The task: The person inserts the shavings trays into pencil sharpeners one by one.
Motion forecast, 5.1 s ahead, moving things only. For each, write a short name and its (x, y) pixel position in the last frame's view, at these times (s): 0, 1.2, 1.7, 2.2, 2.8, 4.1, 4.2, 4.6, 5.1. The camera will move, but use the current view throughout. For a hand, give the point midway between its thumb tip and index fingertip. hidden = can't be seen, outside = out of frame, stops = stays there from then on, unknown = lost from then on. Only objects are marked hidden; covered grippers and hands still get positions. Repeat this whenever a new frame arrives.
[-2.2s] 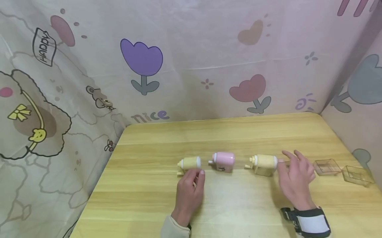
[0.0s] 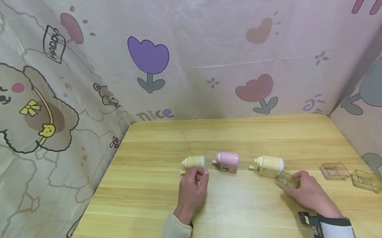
yellow pencil sharpener: (194, 163) (195, 165) (200, 170) (215, 179) (220, 182) stops
clear yellowish shavings tray: (288, 181) (275, 189) (274, 188) (273, 189) (268, 192) (244, 190) (243, 190) (239, 189) (236, 189)
left hand: (202, 176) (192, 170) (197, 172) (211, 181) (216, 184) (220, 184) stops
right hand: (287, 183) (274, 193) (273, 192) (272, 193) (267, 196) (244, 192) (243, 192) (240, 192) (237, 191)

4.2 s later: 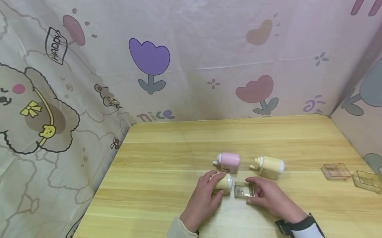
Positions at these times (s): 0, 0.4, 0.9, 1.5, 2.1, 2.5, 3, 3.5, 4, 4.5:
clear yellowish shavings tray: (244, 190) (240, 190) (237, 190) (236, 188) stops
right hand: (244, 192) (241, 193) (238, 192) (236, 190) (234, 189) (233, 189) (232, 189) (229, 189) (227, 188) (225, 188)

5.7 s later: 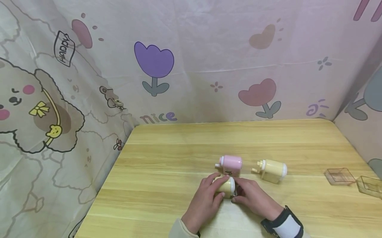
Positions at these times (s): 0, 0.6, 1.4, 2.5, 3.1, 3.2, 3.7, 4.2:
yellow pencil sharpener: (225, 186) (225, 186) (224, 186) (225, 186) (224, 187) (224, 187) (204, 174) (201, 173)
right hand: (227, 191) (226, 191) (225, 190) (224, 191) (225, 190) (227, 191) (260, 204) (294, 188)

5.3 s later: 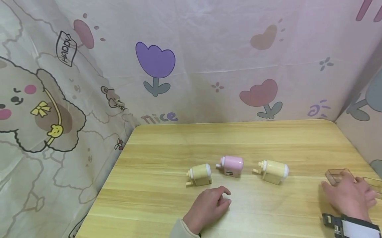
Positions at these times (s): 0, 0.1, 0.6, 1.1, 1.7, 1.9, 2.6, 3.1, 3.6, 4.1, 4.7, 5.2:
clear pink shavings tray: (340, 177) (338, 176) (335, 176) (335, 176) (333, 175) (332, 175) (330, 175) (327, 175) (328, 175) (327, 175) (326, 174) (320, 174)
right hand: (334, 181) (336, 181) (340, 182) (339, 185) (333, 179) (330, 179) stops

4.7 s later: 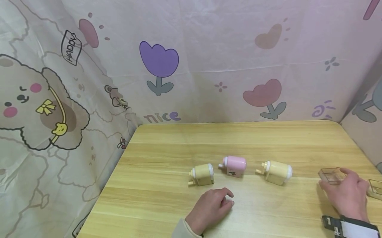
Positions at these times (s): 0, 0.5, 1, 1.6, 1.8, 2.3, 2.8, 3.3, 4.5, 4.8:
pink pencil sharpener: (235, 166) (235, 166) (235, 166) (235, 166) (235, 166) (235, 166) (235, 166) (235, 166) (235, 166) (235, 176)
clear pink shavings tray: (331, 176) (325, 176) (319, 177) (308, 179) (304, 185) (296, 198) (285, 206) (272, 210) (267, 208) (266, 208)
left hand: (230, 202) (230, 203) (230, 203) (230, 202) (230, 202) (230, 202) (230, 202) (242, 197) (235, 165) (234, 175)
right hand: (334, 178) (333, 179) (327, 179) (313, 182) (310, 187) (302, 203) (292, 210) (278, 214) (273, 214) unknown

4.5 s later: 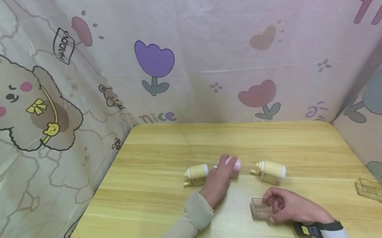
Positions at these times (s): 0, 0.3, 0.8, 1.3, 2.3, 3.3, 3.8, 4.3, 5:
pink pencil sharpener: (230, 167) (230, 177) (228, 186) stops
clear pink shavings tray: (261, 208) (261, 208) (261, 208) (260, 207) (255, 201) (248, 197) (247, 195) (247, 193) (248, 191)
left hand: (231, 165) (229, 176) (229, 186) (226, 184) stops

